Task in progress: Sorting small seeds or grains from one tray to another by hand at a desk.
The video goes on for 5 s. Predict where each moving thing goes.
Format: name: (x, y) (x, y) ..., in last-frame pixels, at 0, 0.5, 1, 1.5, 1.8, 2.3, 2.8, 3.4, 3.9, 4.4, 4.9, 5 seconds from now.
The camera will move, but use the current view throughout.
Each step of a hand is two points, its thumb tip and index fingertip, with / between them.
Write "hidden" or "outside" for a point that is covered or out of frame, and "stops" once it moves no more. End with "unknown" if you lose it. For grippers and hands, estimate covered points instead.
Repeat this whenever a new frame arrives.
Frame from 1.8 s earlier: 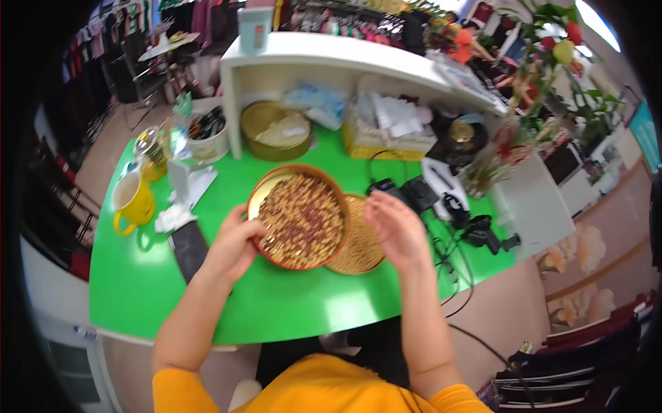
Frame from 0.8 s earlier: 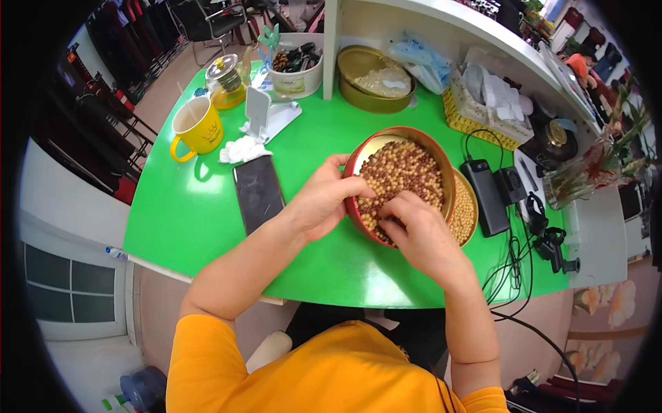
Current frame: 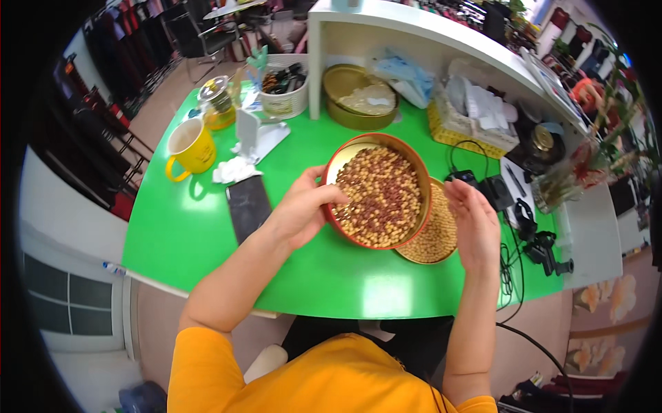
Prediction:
round red tin of mixed beans: (376, 191) (380, 201) (378, 202) (379, 202) (381, 204) (380, 202) (386, 202) (360, 193) (384, 195) (378, 198) stops
left hand: (345, 196)/(338, 171) (354, 179)/(349, 175) (357, 181)/(351, 176) (357, 181)/(350, 177) (359, 184)/(353, 179) (359, 183)/(353, 178) (367, 183)/(359, 175) (330, 185)/(329, 170) (355, 185)/(345, 173) (355, 191)/(344, 175) stops
right hand: (469, 189)/(454, 181) (362, 205)/(362, 196) (370, 202)/(367, 193) (371, 203)/(369, 199) (362, 207)/(363, 200) (368, 215)/(368, 204) (410, 191)/(402, 186) (543, 194)/(565, 211) (416, 211)/(417, 203) (375, 213)/(369, 203) (378, 220)/(373, 211) (379, 219)/(375, 212)

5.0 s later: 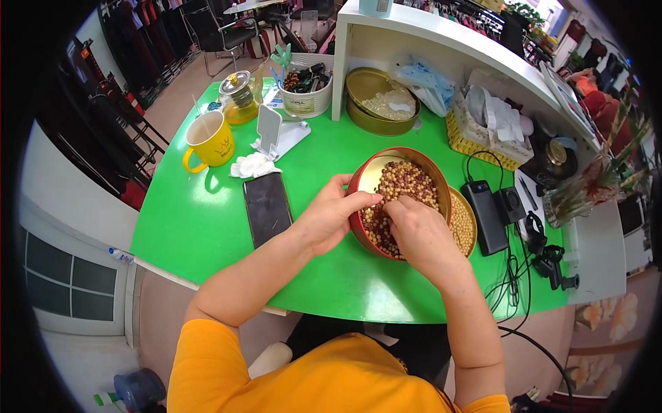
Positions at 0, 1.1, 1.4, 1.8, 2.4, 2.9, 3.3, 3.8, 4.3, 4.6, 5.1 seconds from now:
left hand: (378, 195)/(366, 179) (380, 194)/(368, 178) (381, 198)/(368, 179) (383, 200)/(371, 180) (363, 199)/(358, 183) (363, 195)/(359, 182) (363, 197)/(360, 184) (366, 196)/(369, 184) (366, 196)/(369, 182) (372, 186)/(365, 174) (381, 200)/(369, 182)
right hand: (398, 223)/(395, 216) (406, 201)/(404, 191) (404, 205)/(403, 194) (401, 205)/(402, 197) (390, 210)/(389, 205) (388, 209)/(386, 208) (386, 212)/(386, 210) (390, 217)/(388, 216) (436, 199)/(436, 192) (514, 177)/(525, 161) (402, 202)/(402, 196)

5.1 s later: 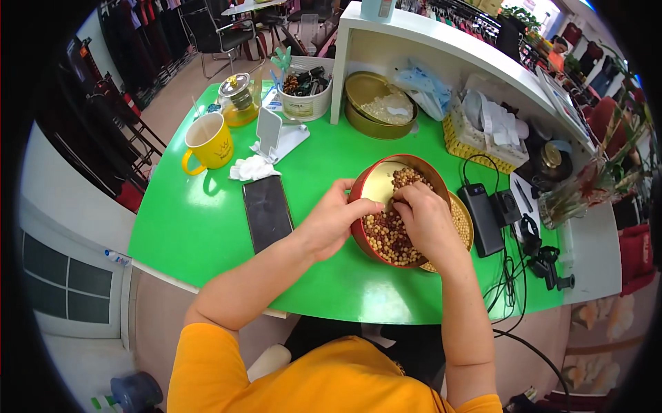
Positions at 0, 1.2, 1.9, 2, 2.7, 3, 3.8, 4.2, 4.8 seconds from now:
round red tin of mixed beans: (399, 211) (401, 209) (399, 207) (399, 208) (392, 208) (389, 207) (393, 194) (393, 197) hidden
left hand: (381, 203)/(368, 185) (383, 192)/(371, 184) (382, 192)/(368, 181) (382, 193)/(368, 181) (366, 199)/(356, 181) (364, 195)/(358, 179) (368, 182)/(357, 171) (371, 188)/(358, 174) unknown
right hand: (401, 204)/(401, 199) (375, 229)/(372, 215) (418, 225)/(420, 215) (410, 226)/(412, 215) (395, 225)/(393, 219) (403, 211)/(403, 207) (453, 204)/(447, 199) (417, 217)/(418, 211) (452, 206)/(455, 200)

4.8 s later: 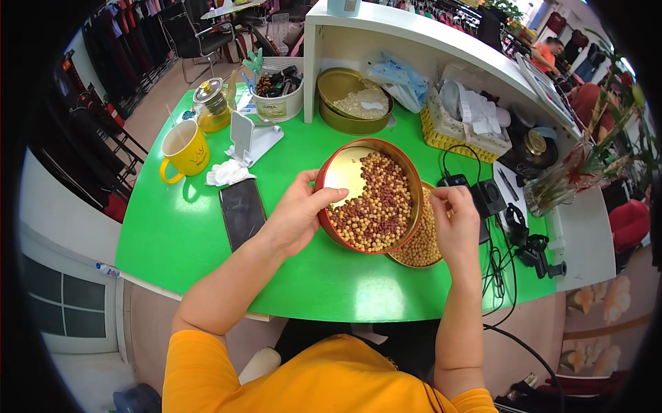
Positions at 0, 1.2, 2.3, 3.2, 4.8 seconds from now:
right hand: (431, 200)/(433, 194) (410, 207)/(412, 199) (409, 199)/(405, 203) (384, 230)/(387, 226) (367, 234)/(370, 224)

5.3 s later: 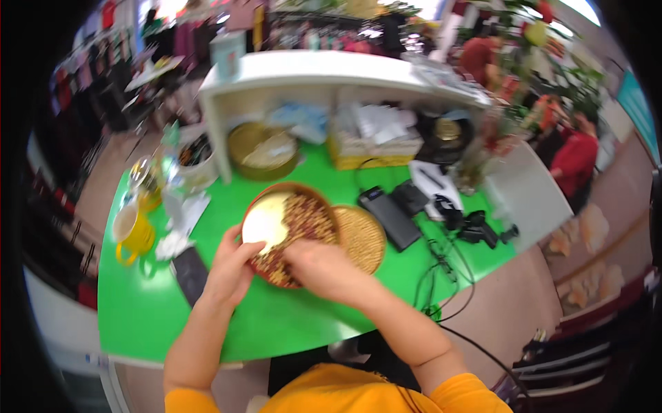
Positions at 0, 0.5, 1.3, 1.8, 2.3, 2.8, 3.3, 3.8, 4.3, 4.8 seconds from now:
right hand: (296, 268)/(295, 260) (302, 246)/(302, 240) (406, 210)/(386, 207) (384, 212)/(373, 206) (296, 274)/(294, 263) (290, 274)/(288, 267) (349, 229)/(347, 225) (319, 262)/(318, 256) (353, 227)/(347, 219) (309, 235)/(298, 226)

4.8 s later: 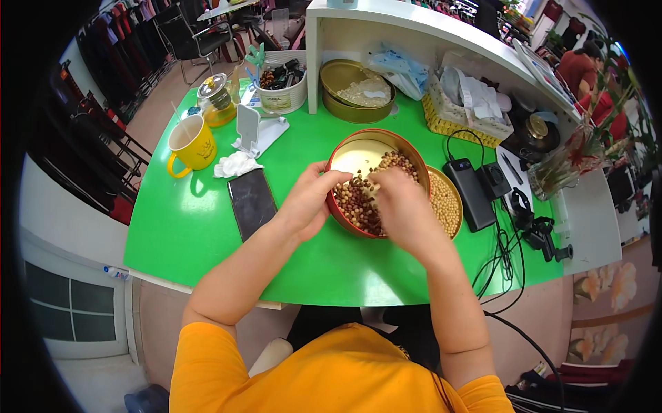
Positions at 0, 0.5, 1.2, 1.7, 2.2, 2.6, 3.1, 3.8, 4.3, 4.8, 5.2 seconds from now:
round red tin of mixed beans: (378, 183) (331, 217) (336, 198) stops
left hand: (348, 170)/(340, 164) (319, 155)/(325, 164) (338, 178)/(332, 163) (301, 163)/(299, 160) (373, 209)/(376, 201) (368, 210)/(371, 204) (348, 197)/(350, 190) (516, 311)/(548, 255) unknown
right hand: (392, 186)/(383, 173) (427, 234)/(431, 225) (437, 255)/(444, 246) (440, 255)/(444, 248) (444, 255)/(445, 251) (444, 252)/(446, 249) (428, 257)/(432, 255) (429, 254)/(433, 255) (440, 258)/(442, 256) stops

